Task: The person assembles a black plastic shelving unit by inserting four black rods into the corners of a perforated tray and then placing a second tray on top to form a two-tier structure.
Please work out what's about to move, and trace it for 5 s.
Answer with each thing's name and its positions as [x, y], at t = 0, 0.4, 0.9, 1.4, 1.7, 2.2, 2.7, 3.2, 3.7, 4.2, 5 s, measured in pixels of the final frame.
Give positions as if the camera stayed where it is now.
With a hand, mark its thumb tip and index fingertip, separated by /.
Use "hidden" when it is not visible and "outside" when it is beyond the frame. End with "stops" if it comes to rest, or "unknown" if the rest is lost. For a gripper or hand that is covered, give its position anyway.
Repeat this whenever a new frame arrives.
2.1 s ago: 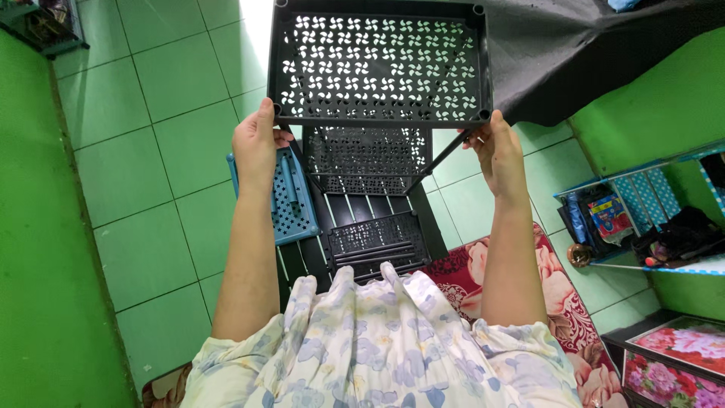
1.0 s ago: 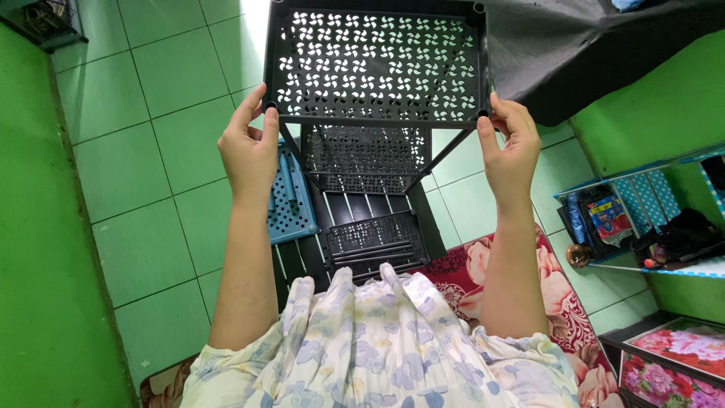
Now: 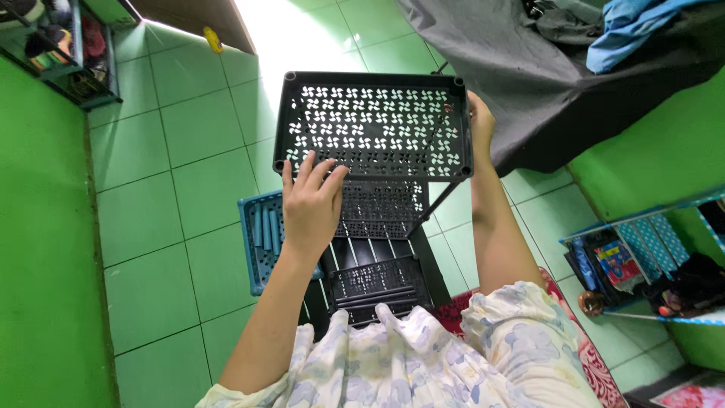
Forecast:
left hand: [339, 182]/[343, 169] [337, 184]/[343, 170] [337, 184]/[342, 169] [313, 196]/[314, 170] [298, 196]/[275, 170] [301, 182]/[296, 174] [301, 183]/[295, 178] [269, 177]/[293, 179] [281, 161]/[288, 179] [281, 161]/[283, 182] [257, 129]/[256, 114]
right hand: [466, 95]/[457, 90] [457, 99]/[454, 89] [460, 94]/[463, 75] [504, 130]/[501, 115] [449, 212]/[451, 187] [440, 197]/[442, 195] [440, 197]/[442, 195] [490, 183]/[474, 176] [475, 170]/[463, 178] [474, 169]/[465, 168] [480, 141]/[479, 134]

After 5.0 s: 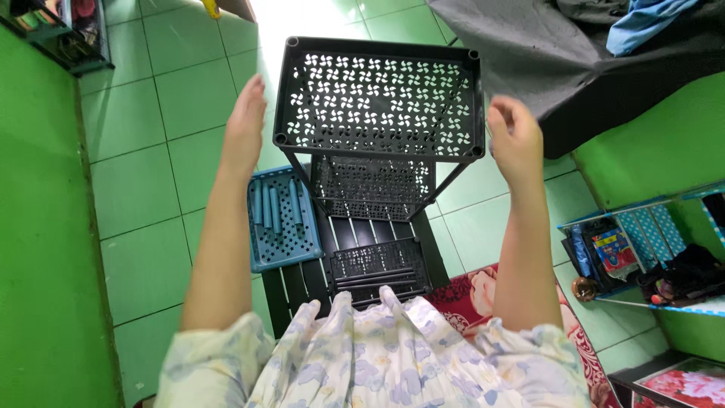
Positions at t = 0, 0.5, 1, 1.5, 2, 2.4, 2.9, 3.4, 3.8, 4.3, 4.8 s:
left hand: [257, 93]/[257, 78] [299, 81]/[291, 49] [301, 87]/[294, 46] [265, 101]/[258, 76] [288, 151]/[283, 128] [291, 157]/[285, 129] [284, 160]/[268, 133] [303, 142]/[293, 135] [302, 144]/[295, 142] [300, 145]/[293, 141] [293, 154]/[284, 141]
right hand: [492, 113]/[492, 106] [459, 86]/[470, 57] [460, 84]/[471, 59] [472, 111]/[482, 90] [457, 142]/[466, 120] [456, 143]/[467, 119] [476, 165]/[482, 141] [451, 158]/[456, 158] [452, 160]/[455, 159] [451, 161]/[460, 156] [291, 158]/[291, 133]

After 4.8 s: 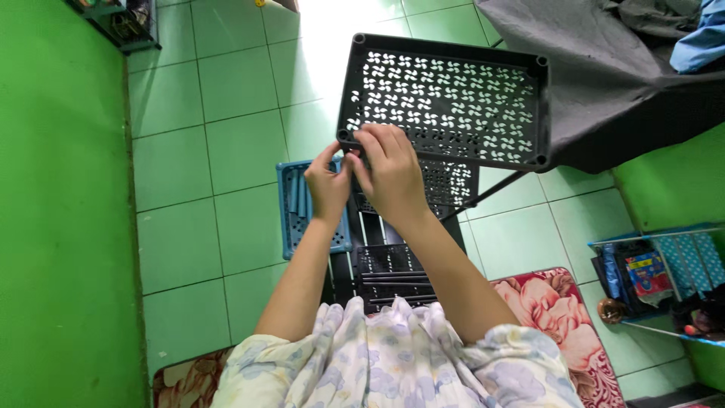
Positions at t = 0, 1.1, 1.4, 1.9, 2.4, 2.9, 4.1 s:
black perforated plastic shelf tray: [445, 102] [443, 95] [446, 96] [458, 108] [477, 130] [477, 130] [473, 134]
left hand: [350, 153]/[342, 139] [352, 150]/[352, 146] [352, 149]/[352, 143] [367, 173]/[337, 141] [448, 224]/[434, 194] [496, 195]/[492, 150] [550, 183]/[552, 173]
right hand: [357, 158]/[362, 134] [344, 139]/[347, 128] [346, 141]/[350, 130] [361, 163]/[369, 130] [484, 221]/[507, 207] [498, 192]/[524, 170] [514, 183]/[515, 187]

